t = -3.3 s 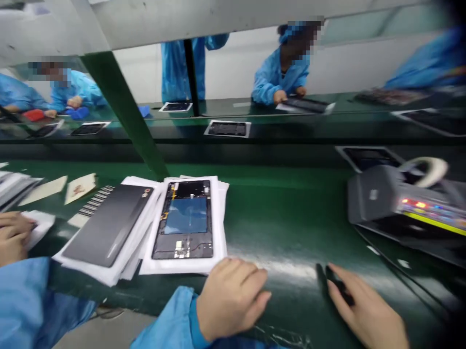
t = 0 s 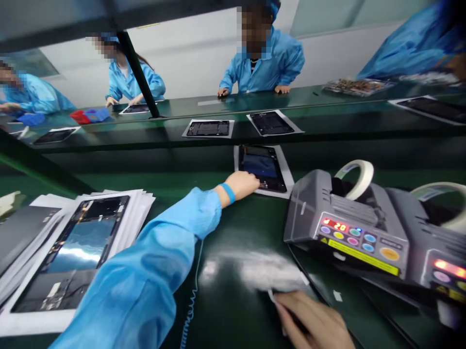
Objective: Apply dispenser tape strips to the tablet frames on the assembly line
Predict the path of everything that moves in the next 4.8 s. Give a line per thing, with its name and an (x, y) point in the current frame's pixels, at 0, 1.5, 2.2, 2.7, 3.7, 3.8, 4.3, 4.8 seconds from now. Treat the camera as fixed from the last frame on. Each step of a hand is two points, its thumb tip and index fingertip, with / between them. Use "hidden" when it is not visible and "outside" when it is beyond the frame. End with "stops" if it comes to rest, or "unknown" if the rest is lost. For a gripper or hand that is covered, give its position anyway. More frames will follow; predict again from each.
open tablet frame on white sheet: (262, 168) (213, 301) (210, 309) stops
black tweezers: (284, 293) (258, 282) (257, 289) (254, 289) (252, 293) (252, 291) (253, 279) (253, 278)
short white tape strip: (271, 295) (247, 275) (245, 280) (243, 281) (238, 284) (238, 283) (241, 263) (241, 262)
left hand: (254, 188)/(252, 187) (243, 272)/(243, 275) (238, 271)/(239, 277) (236, 269)/(238, 278) stops
right hand: (293, 307)/(280, 304) (255, 279)/(249, 267) (252, 285)/(245, 269) (248, 287)/(243, 267) (246, 289)/(242, 273) (246, 285)/(243, 271) (249, 271)/(248, 265) (249, 269)/(248, 264)

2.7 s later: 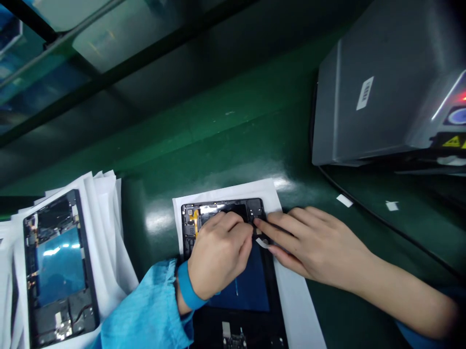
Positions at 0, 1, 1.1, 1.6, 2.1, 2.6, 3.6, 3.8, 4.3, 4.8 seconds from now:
black tweezers: (277, 243) (276, 250) (276, 250) (272, 233) (272, 232) (271, 235) (286, 244) (303, 250) outside (425, 311)
short white tape strip: (261, 242) (256, 249) (256, 249) (253, 222) (252, 221) (252, 221) (257, 220) stops
long white tape strip: hidden hidden hidden hidden hidden hidden outside outside outside (379, 287)
left hand: (248, 230)/(253, 237) (247, 229)/(249, 234) (247, 228)/(249, 234) (247, 228)/(248, 234) (248, 227)/(249, 234) (247, 227)/(249, 234) (252, 219)/(245, 226) (251, 217)/(244, 225) (249, 214)/(241, 225) (230, 251)/(233, 243)
right hand: (268, 243)/(255, 221) (266, 247)/(257, 230) (266, 243)/(257, 228) (265, 225)/(262, 219) (264, 222)/(261, 217) (262, 225)/(258, 222) (276, 236)/(262, 222) (294, 240)/(280, 226) outside (368, 295)/(359, 283)

